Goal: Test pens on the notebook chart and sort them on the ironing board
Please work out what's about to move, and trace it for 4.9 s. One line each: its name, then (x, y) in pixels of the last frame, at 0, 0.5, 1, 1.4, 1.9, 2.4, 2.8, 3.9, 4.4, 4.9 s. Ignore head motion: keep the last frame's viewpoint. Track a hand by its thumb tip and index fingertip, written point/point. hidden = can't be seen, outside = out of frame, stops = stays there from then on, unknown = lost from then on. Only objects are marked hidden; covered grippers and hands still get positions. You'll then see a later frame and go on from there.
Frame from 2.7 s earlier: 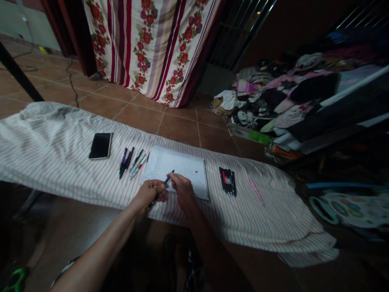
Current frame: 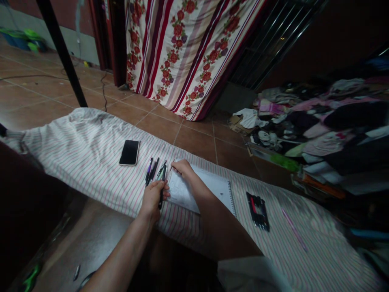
black pen: (162, 187) (186, 195) (206, 202) (207, 202) (206, 201) (206, 201) (207, 201) (205, 198) (206, 198) (254, 249)
thin ink refill: (177, 172) (219, 185) (245, 187) (240, 186) (240, 185) (240, 186) (235, 188) hidden hidden hidden
small dark pen tip cone: (222, 194) (222, 194) (222, 194) (222, 194) (222, 194) (222, 194) (222, 194) (222, 194) (225, 193) (304, 250)
left hand: (166, 182)/(167, 183) (190, 193)/(190, 191) (212, 207)/(206, 201) (211, 207)/(207, 201) (209, 206)/(206, 201) (208, 206)/(206, 201) (210, 206)/(207, 201) (210, 203)/(205, 199) (210, 204)/(205, 199) (266, 270)/(251, 243)
right hand: (172, 165)/(173, 168) (219, 184)/(218, 184) (255, 185)/(250, 185) (250, 183)/(244, 183) (247, 182)/(242, 183) (248, 183)/(242, 184) (242, 185)/(236, 185) (231, 197)/(226, 193) (226, 197)/(223, 195) (320, 271)/(302, 250)

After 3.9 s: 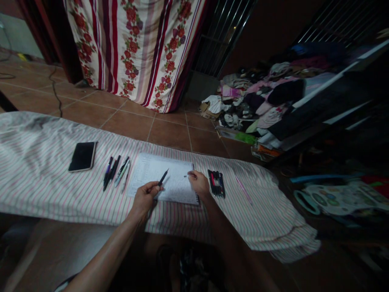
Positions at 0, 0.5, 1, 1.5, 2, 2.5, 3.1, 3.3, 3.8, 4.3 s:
black pen: (160, 183) (161, 183) (184, 215) outside hidden hidden hidden hidden hidden hidden
small dark pen tip cone: (185, 176) (186, 174) (221, 205) hidden hidden hidden hidden hidden hidden hidden
left hand: (163, 187)/(161, 184) (163, 187)/(162, 183) (187, 230)/(185, 211) unknown
right hand: (192, 176)/(188, 174) (187, 177)/(184, 176) (223, 216)/(219, 205) unknown

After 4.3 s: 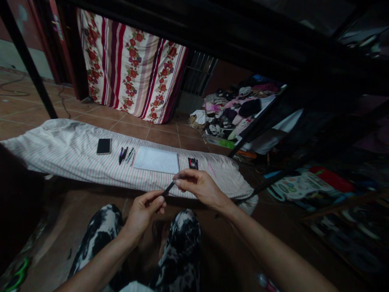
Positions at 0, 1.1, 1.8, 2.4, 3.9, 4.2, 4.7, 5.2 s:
black pen: (167, 191) (166, 192) (167, 190) (174, 180) (189, 154) (184, 147) (177, 150) (175, 152)
left hand: (167, 198)/(167, 192) (167, 199)/(167, 197) (168, 196)/(166, 197) (175, 184)/(173, 186) (172, 162)/(173, 161) (165, 168)/(166, 161) stops
right hand: (174, 182)/(174, 182) (173, 182)/(171, 181) (174, 179)/(172, 179) (181, 169)/(180, 171) (185, 152)/(187, 154) (184, 144)/(182, 146) (170, 147)/(171, 149) (169, 150)/(168, 152)

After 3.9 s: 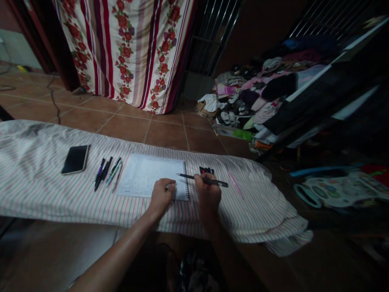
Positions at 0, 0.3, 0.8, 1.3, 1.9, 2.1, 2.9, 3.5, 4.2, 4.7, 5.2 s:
black pen: (204, 179) (194, 160) (182, 159) (179, 160) (179, 161) (178, 161) (190, 161) (199, 160) (219, 180) (217, 179) (216, 179)
left hand: (174, 186)/(176, 183) (165, 190)/(165, 179) stops
right hand: (196, 175)/(199, 178) (193, 156)/(189, 156) (172, 155)/(174, 156) (170, 157)/(169, 160) stops

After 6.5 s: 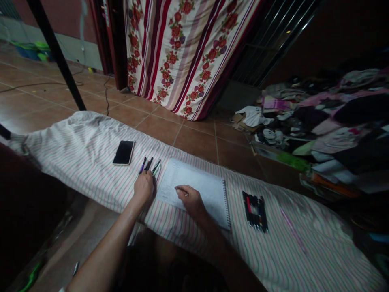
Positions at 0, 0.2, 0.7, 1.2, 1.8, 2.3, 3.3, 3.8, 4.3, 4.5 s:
black and clear pen: (156, 168) (155, 171) (157, 169) (179, 184) (196, 192) (199, 194) stops
left hand: (150, 178)/(151, 177) (151, 178)/(152, 177) (168, 174)/(166, 177) (191, 189)/(189, 193) (194, 194)/(193, 189) (195, 197)/(194, 193) (195, 198)/(192, 197) stops
right hand: (179, 191)/(174, 191) (178, 192)/(174, 191) (179, 191)/(178, 185) (194, 189)/(193, 186) (205, 192)/(203, 189) (205, 191)/(204, 190) (205, 190)/(204, 191) (206, 193)/(204, 190) (207, 193)/(203, 187) (205, 189)/(203, 192)

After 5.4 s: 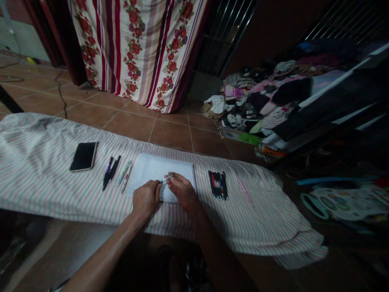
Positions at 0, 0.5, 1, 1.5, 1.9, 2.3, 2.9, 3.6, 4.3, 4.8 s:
right hand: (171, 177)/(169, 175) (174, 175)/(173, 174) (179, 175)/(179, 174) (182, 176)/(179, 174) (181, 177)/(180, 173) (183, 179)/(181, 174) (186, 180)/(183, 176) (171, 179)/(168, 180) (177, 177)/(174, 177) (174, 181)/(173, 181)

